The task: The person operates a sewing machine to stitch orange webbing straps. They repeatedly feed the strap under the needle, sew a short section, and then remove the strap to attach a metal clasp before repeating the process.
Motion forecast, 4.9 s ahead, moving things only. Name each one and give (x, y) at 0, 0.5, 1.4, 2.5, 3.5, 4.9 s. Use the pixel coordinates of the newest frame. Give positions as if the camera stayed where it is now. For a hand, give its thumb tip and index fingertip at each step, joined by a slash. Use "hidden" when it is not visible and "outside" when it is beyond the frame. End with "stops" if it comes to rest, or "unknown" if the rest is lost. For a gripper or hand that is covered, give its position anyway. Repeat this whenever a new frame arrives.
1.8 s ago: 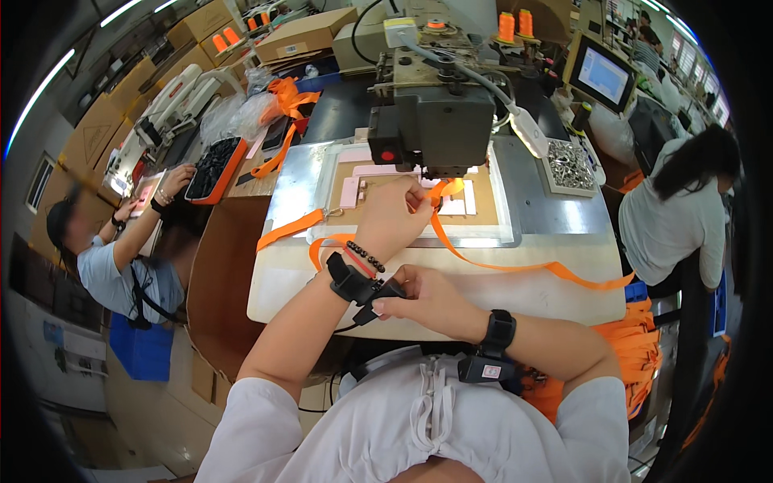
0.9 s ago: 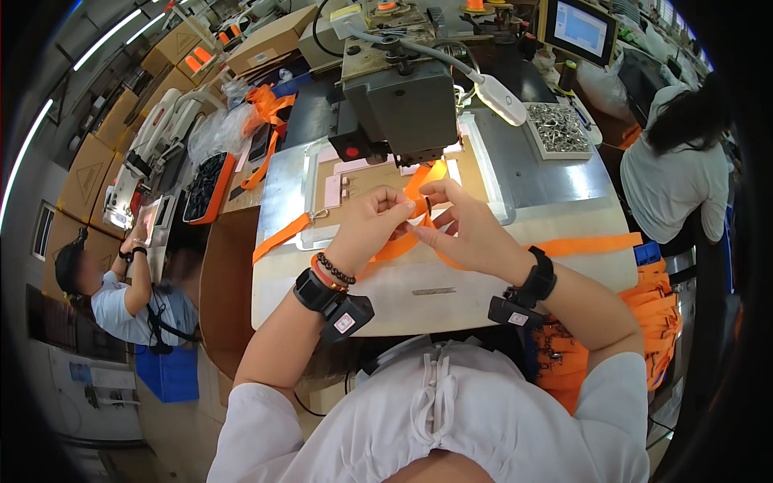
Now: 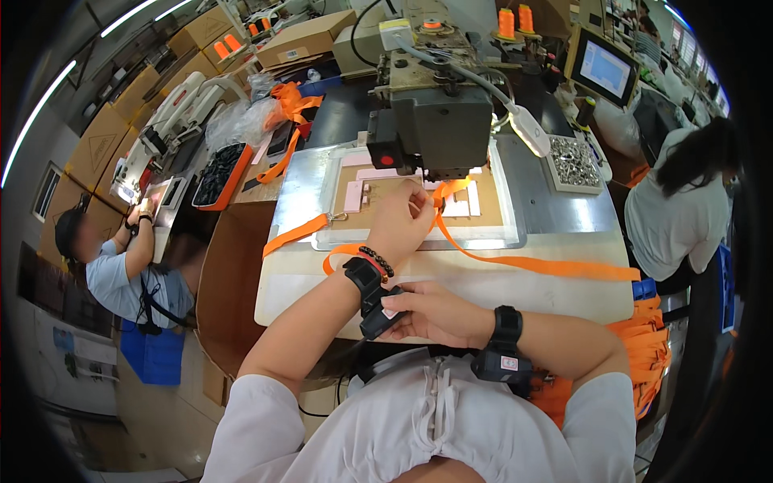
orange webbing strap with black buckle and metal clasp: (440, 202) (461, 195) (468, 192) (442, 185) (445, 175) (434, 177)
left hand: (432, 202)/(424, 201) (454, 204)/(447, 200) (462, 214)/(452, 207) (398, 179)/(411, 186) (391, 172)/(398, 171) (393, 182)/(397, 179)
right hand: (386, 301)/(377, 300) (410, 297)/(396, 291) (415, 284)/(402, 261) (366, 306)/(343, 275) (364, 313)/(378, 288) (375, 321)/(361, 273)

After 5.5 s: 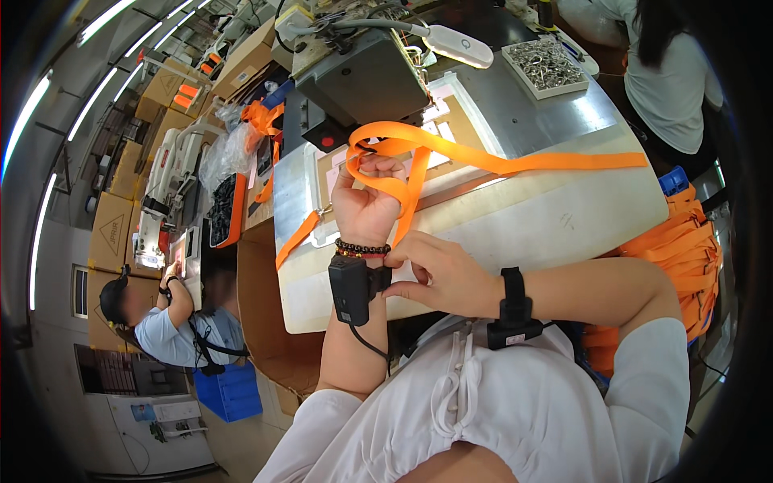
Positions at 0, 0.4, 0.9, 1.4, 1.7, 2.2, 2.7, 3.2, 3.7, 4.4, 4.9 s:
orange webbing strap with black buckle and metal clasp: (393, 135) (391, 135) (383, 135) (380, 139) (377, 136) (376, 134) (380, 135) (383, 136) (389, 137) (385, 136) (382, 140)
left hand: (352, 159)/(352, 155) (351, 158)/(352, 153) (352, 160)/(355, 152) (362, 155)/(370, 150) (368, 150)/(377, 146) (364, 149)/(372, 143) (365, 153)/(368, 155) (356, 158)/(358, 150) (355, 159)/(357, 155) (361, 156)/(368, 153) (363, 159)/(372, 154)
right hand: (392, 297)/(395, 268) (394, 296)/(397, 272) (405, 295)/(417, 271) (417, 275)/(411, 262) (427, 278)/(421, 272) (418, 268)/(418, 267) (414, 286)/(409, 268) (403, 298)/(403, 267) (407, 296)/(408, 257) (417, 293)/(411, 253) (428, 289)/(428, 244)

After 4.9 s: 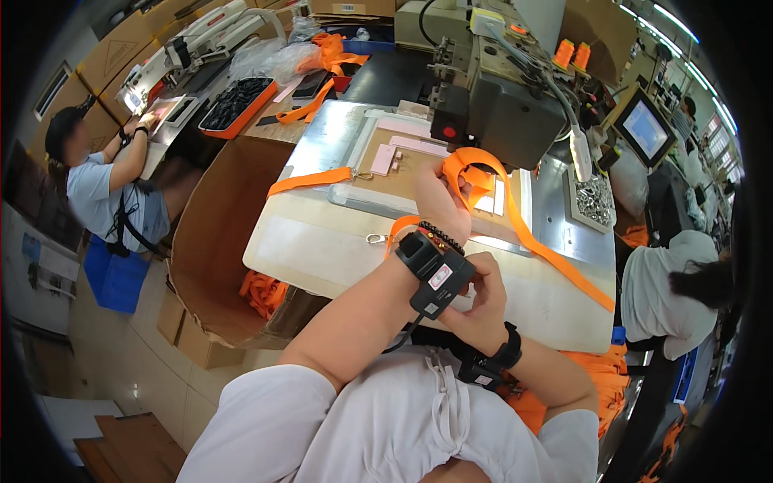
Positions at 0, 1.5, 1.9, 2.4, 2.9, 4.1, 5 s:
orange webbing strap with black buckle and metal clasp: (477, 164) (473, 183) stops
left hand: (436, 161)/(448, 164) (386, 157)/(394, 151) (370, 153)/(382, 148) (373, 151)/(381, 141) (384, 157)/(390, 142) (350, 142)/(352, 145) (379, 150)/(383, 148)
right hand: (426, 303)/(454, 266) (429, 289)/(433, 258) (426, 291)/(429, 249) (422, 287)/(440, 241) (429, 276)/(437, 238) (616, 208)/(607, 181) (616, 258)/(608, 244)

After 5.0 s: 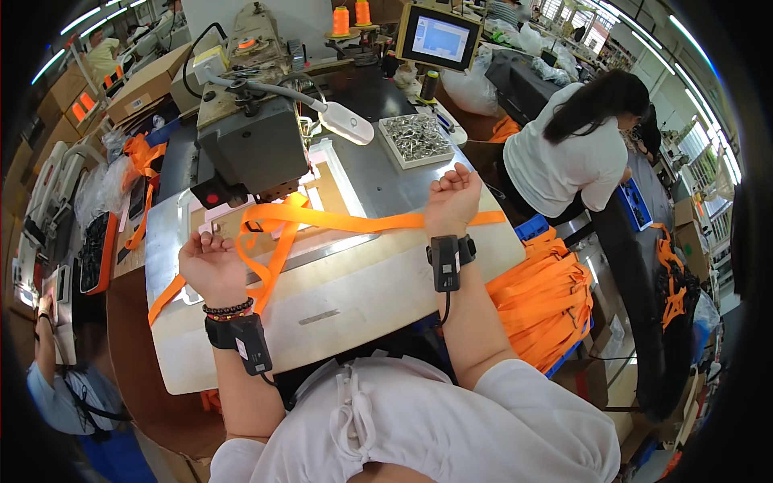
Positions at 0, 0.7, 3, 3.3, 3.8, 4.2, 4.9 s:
left hand: (194, 238)/(196, 234) (190, 229)/(200, 232) (190, 237)/(200, 232) (188, 237)/(202, 228) (184, 230)/(201, 222) (187, 231)/(205, 220) (225, 237)/(218, 230)
right hand: (475, 174)/(458, 167) (466, 164)/(445, 162) (403, 167)/(393, 175) stops

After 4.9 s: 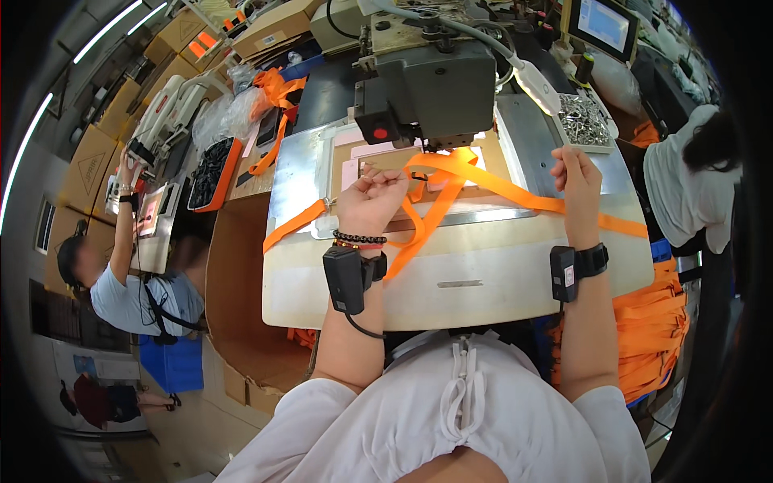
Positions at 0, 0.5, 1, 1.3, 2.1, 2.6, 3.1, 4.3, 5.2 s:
left hand: (371, 178)/(365, 170) (374, 179)/(366, 169) (363, 175)/(355, 169) (361, 177)/(356, 168) (358, 176)/(354, 168) (408, 163)/(424, 162) (411, 164)/(425, 163) (398, 168)/(405, 166) (395, 161)/(408, 162)

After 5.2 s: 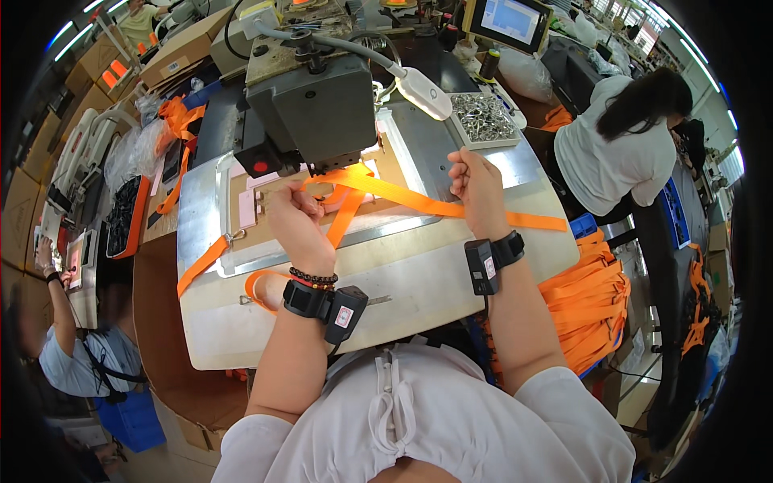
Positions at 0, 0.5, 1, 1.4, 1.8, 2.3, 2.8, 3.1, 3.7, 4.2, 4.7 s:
orange webbing strap with black buckle and metal clasp: (350, 181) (350, 181) (350, 181) (350, 181) (350, 188) (384, 213) (376, 221) (372, 217) (376, 210) (373, 199) (382, 198)
left hand: (287, 187)/(300, 186) (298, 186)/(317, 188) (296, 187)/(318, 188) (301, 190)/(318, 190) (297, 190)/(312, 187) (296, 185)/(310, 187) (311, 192)/(323, 196) (306, 192)/(316, 194) (334, 190)/(349, 197) (342, 198)/(353, 204) (358, 204)/(362, 209)
right hand: (465, 151)/(451, 160) (473, 152)/(461, 157) (473, 152)/(462, 157) (458, 154)/(449, 162) (392, 212)/(393, 188) (459, 178)/(455, 153) (384, 242)/(371, 215) (387, 238)/(378, 208) (377, 228)/(370, 198) (362, 215)/(358, 199) (369, 197)/(367, 193)

